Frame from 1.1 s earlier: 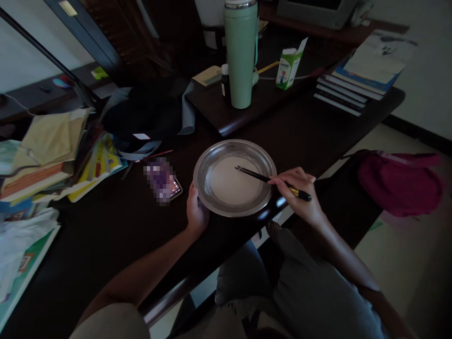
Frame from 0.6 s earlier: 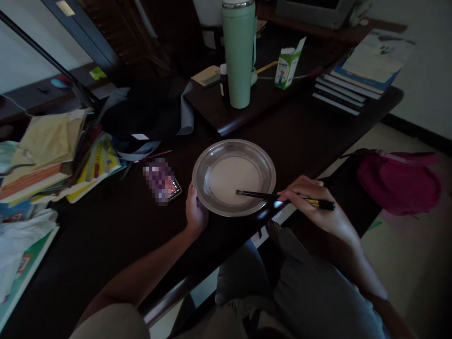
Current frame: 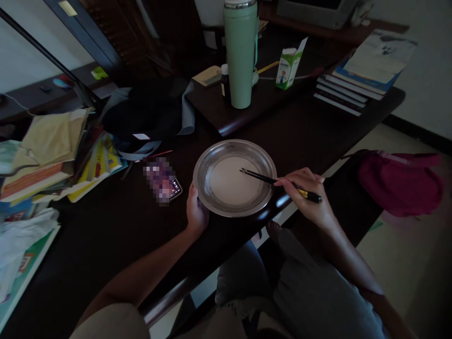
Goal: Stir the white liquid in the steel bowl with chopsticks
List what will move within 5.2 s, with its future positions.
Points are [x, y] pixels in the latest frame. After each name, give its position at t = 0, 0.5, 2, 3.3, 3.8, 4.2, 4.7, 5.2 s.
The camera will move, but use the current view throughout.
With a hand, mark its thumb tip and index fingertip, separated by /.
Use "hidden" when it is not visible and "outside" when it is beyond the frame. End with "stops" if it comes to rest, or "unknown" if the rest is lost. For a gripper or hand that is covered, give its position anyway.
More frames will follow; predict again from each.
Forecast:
pair of black chopsticks with gold bands: [281, 185] [280, 197] [288, 186] [293, 197] [263, 186] [288, 187] [264, 195] [279, 184]
right hand: [281, 180]/[273, 187] [279, 191]/[273, 202] [289, 181]/[281, 189] [291, 189]/[283, 198] [264, 183]/[257, 191] [287, 181]/[280, 190] [265, 190]/[259, 200] [279, 179]/[271, 187]

